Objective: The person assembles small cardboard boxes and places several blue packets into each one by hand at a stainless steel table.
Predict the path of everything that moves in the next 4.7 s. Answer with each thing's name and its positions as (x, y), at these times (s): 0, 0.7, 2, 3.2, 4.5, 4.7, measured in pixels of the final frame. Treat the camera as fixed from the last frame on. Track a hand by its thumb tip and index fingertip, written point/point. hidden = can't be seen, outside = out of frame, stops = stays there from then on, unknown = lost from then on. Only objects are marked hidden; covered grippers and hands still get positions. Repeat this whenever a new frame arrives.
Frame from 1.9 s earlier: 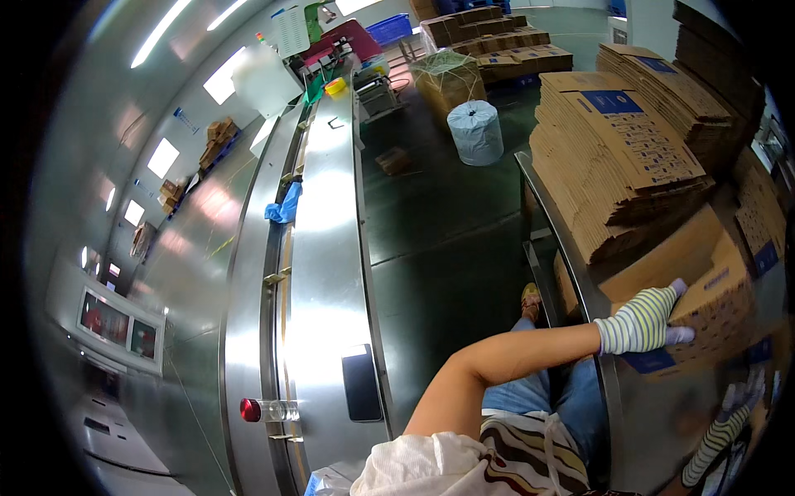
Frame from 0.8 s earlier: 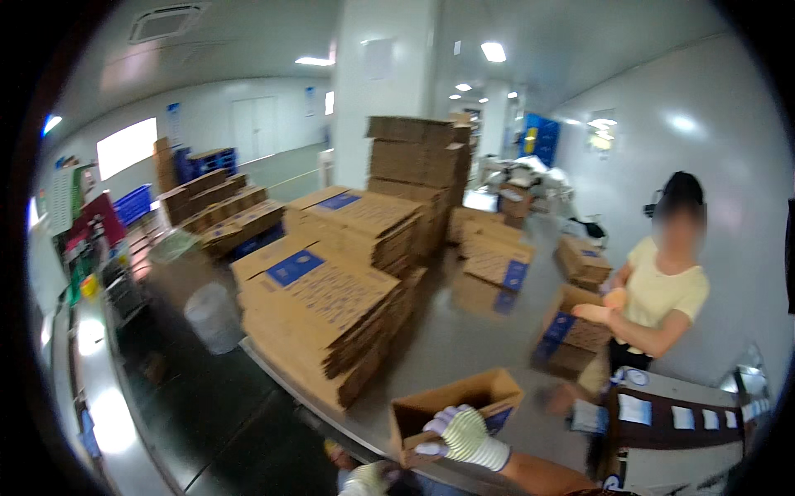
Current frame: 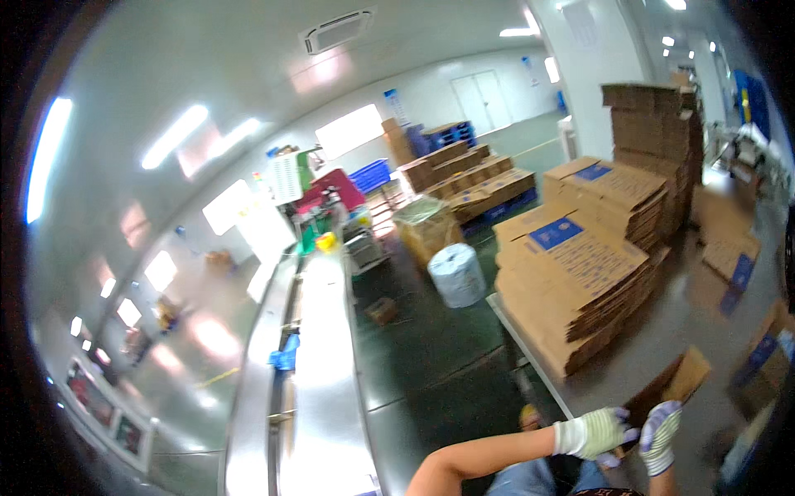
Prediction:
bunch of blue and white packets: hidden hidden hidden hidden (694, 455) (719, 410)
left hand: (608, 464)/(631, 432) (618, 459)/(617, 445) (634, 462)/(623, 447) (633, 444)/(625, 442) (637, 449)/(632, 445) (636, 452)/(632, 445)
right hand: (642, 426)/(650, 424) (659, 419)/(650, 419) (670, 419)/(656, 418) unknown

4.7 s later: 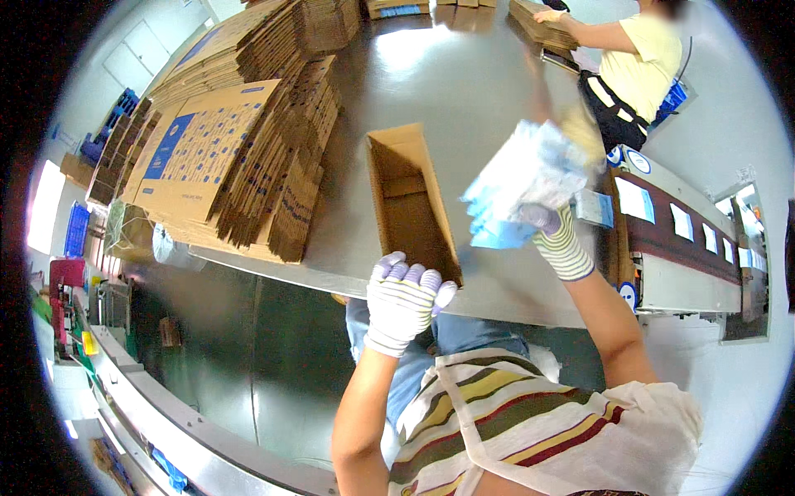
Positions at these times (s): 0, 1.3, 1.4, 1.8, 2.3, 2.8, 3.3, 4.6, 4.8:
small brown cardboard box with blue print: (412, 205) (406, 211) (405, 211) (412, 209) (402, 214) (409, 213) (420, 233) (410, 223) (407, 223)
bunch of blue and white packets: (522, 184) (422, 275) (427, 279) (458, 280) (446, 282) (441, 283) (434, 283) (414, 296) (415, 296)
bunch of blue and white packets: (594, 208) (594, 208) (594, 208) (587, 199) (569, 224) (479, 155) (432, 220) (424, 271) (424, 270)
left hand: (445, 284)/(433, 282) (430, 257)/(417, 243) (444, 255)/(425, 246) (455, 260)/(436, 256) (443, 262)/(426, 257) (454, 253)/(441, 243) (440, 182)/(429, 171) (427, 244)/(419, 222) (425, 243)/(420, 222)
right hand: (523, 205)/(521, 171) (445, 300)/(443, 231) (441, 298)/(441, 228) (587, 181)/(580, 164) (576, 239)/(580, 206) (478, 197)/(472, 151) (418, 235)/(412, 185) (642, 188)/(642, 173) (634, 192)/(627, 174)

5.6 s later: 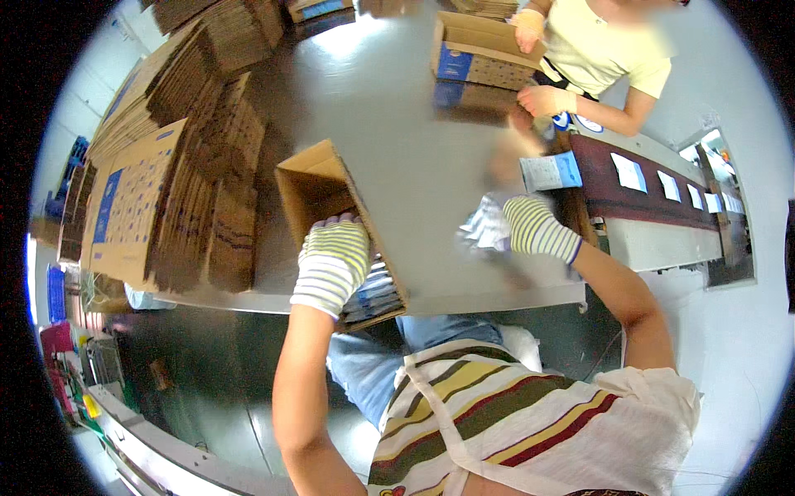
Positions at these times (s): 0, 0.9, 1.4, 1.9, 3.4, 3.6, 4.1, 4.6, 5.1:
small brown cardboard box with blue print: (339, 233) (365, 246) (357, 220) (346, 35) outside stops
small brown cardboard box with blue print: (134, 201) (134, 201) (134, 201) (134, 201) (302, 210) (338, 245) (337, 236) (325, 222) (325, 213)
bunch of blue and white packets: (489, 224) (340, 178) (351, 192) (342, 15) hidden hidden hidden hidden hidden
left hand: (368, 246)/(355, 230) (390, 245)/(373, 235) (385, 248)/(375, 232) (305, 251)/(302, 222) (196, 309)/(190, 292) (230, 265)/(213, 268) (288, 292)/(258, 229) (345, 237)/(316, 251) (365, 240)/(330, 213)
right hand: (499, 245)/(490, 200) (358, 200)/(353, 144) (386, 353)/(358, 330) (338, 103)/(331, 81) (457, 95)/(415, 90) (415, 151)/(401, 142) (375, 209)/(378, 188) (377, 225)/(383, 203) (355, 187)/(351, 172)

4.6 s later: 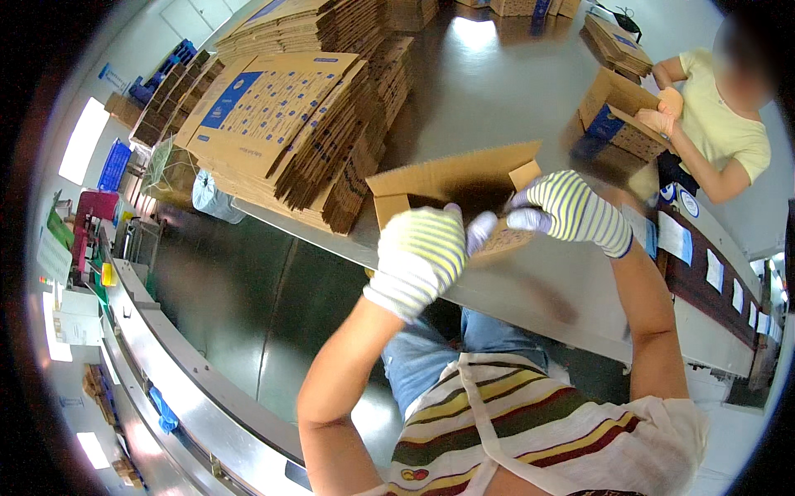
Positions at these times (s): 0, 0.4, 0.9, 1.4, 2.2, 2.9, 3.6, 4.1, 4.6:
small brown cardboard box with blue print: (456, 201) (456, 196) (492, 183) (481, 249) (478, 224) (463, 207) (469, 201) (473, 198) (476, 198)
left hand: (482, 221)/(445, 223) (489, 232)/(467, 194) (493, 240)/(479, 206) (387, 281)/(384, 264) (472, 284)/(472, 269) (533, 261)/(524, 245) (539, 256)/(528, 241) stops
right hand: (513, 222)/(519, 205) (500, 181)/(499, 166) (533, 205)/(555, 150) (466, 275)/(475, 237) (509, 204)/(505, 199) (506, 158)/(498, 144) stops

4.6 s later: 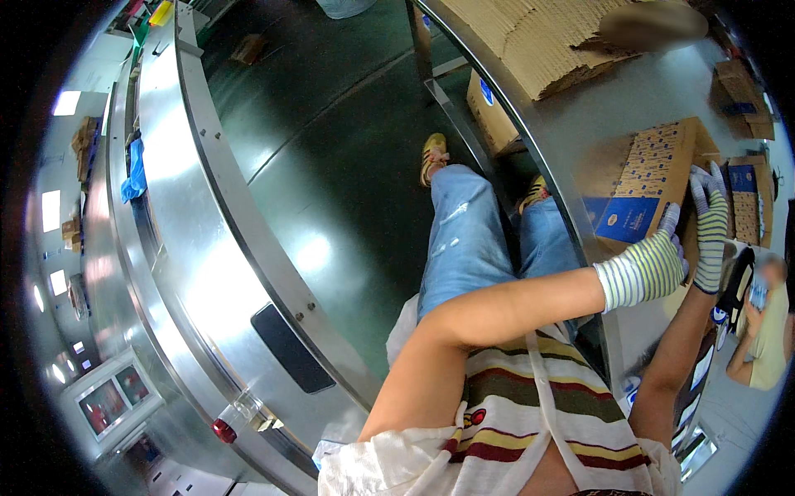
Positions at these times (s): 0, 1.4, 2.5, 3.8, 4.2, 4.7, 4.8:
small brown cardboard box with blue print: (656, 186) (656, 179) (675, 189) (670, 178) (665, 183) (677, 185) (656, 173)
bunch of blue and white packets: hidden (718, 334) (677, 316) (711, 255) (681, 264) (694, 287) (701, 288)
left hand: (669, 274)/(669, 257) (648, 267)/(646, 251) (650, 268)/(650, 250) (666, 266)/(676, 252) (660, 188)/(650, 177) (645, 241)/(637, 221) (652, 240)/(642, 219)
right hand: (695, 185)/(695, 170) (673, 163)/(674, 162) (672, 313)/(678, 308) (638, 231)/(662, 194) (638, 270)/(681, 229) (654, 275)/(699, 235) (668, 284)/(696, 243)

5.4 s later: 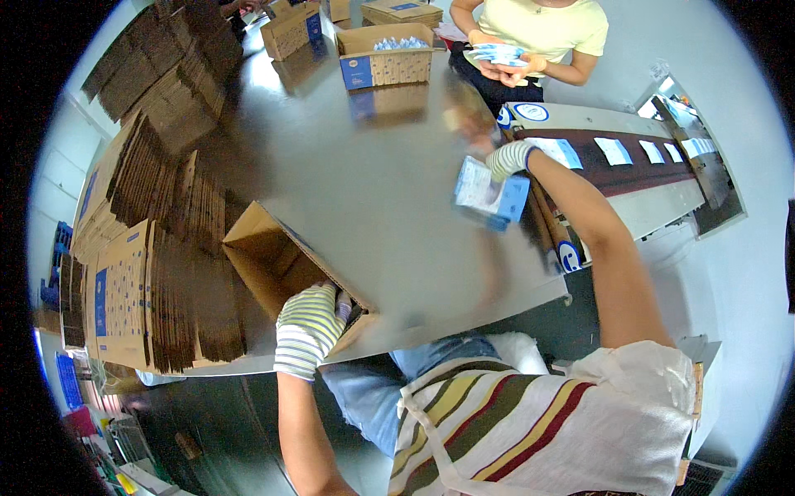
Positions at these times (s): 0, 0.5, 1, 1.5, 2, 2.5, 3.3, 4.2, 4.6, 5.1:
small brown cardboard box with blue print: (296, 275) (299, 269) (297, 256) (311, 263) (314, 267) (302, 271) (311, 274) (313, 266) (314, 265) (322, 268)
bunch of blue and white packets: (349, 310) (356, 310) (358, 310) (359, 310) (338, 322) (328, 342) (346, 330) (356, 324) (358, 321) (362, 315)
bunch of blue and white packets: (489, 192) (430, 264) (368, 293) (286, 270) (315, 290) (330, 318) (344, 311) (340, 303) (342, 310) (344, 303)
bunch of blue and white packets: hidden (492, 182) (492, 182) (492, 182) (492, 182) (492, 182) (492, 182) (427, 249) (361, 231) (264, 253)
left hand: (346, 295)/(332, 295) (350, 297)/(335, 294) (353, 293)/(344, 291) (362, 296)/(350, 291) (304, 237)/(298, 235) (330, 284)/(321, 269) (340, 284)/(321, 266) (343, 279)/(324, 263) (341, 278)/(313, 257) (353, 274)/(324, 257)
right hand: (495, 193)/(499, 183) (444, 272)/(423, 261) (376, 281)/(363, 274) (317, 270)/(300, 233) (333, 308)/(310, 256) (350, 337)/(343, 324) (527, 138)/(525, 133) (443, 251)/(419, 229) (386, 238)/(366, 205) (303, 255)/(281, 198)

